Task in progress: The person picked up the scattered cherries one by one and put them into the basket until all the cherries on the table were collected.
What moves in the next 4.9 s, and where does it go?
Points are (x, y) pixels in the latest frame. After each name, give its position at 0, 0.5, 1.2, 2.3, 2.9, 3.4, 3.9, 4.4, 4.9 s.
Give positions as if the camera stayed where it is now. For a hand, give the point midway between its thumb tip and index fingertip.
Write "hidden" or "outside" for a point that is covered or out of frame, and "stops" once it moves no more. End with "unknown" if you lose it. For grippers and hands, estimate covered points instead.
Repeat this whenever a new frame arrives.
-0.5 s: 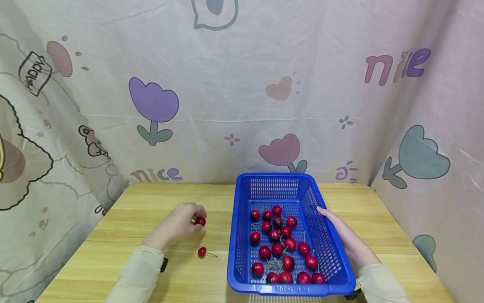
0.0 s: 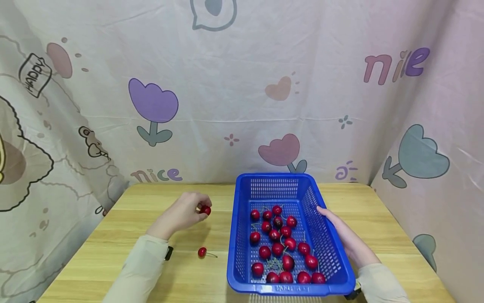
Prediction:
dark red cherry: (206, 210) (220, 199) (236, 193) (257, 189) (285, 200) stops
left hand: (202, 215) (216, 204) (232, 198) (251, 197) (256, 194) (237, 196) (215, 217) (203, 247) (200, 258)

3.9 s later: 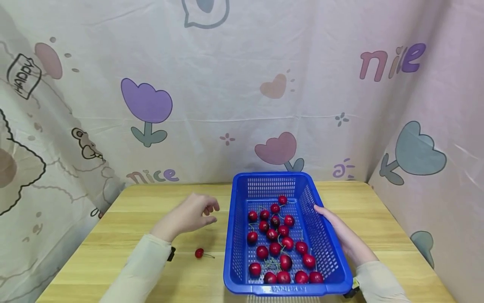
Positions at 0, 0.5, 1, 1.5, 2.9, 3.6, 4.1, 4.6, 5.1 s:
small red cherry with stem: (199, 252) (199, 252) (199, 253) (199, 253) (197, 255) (196, 242) (198, 211) (215, 195) (240, 185)
left hand: (211, 218) (200, 248) (197, 260) (195, 262) (194, 263) (193, 249) (195, 218) (212, 201) (237, 190)

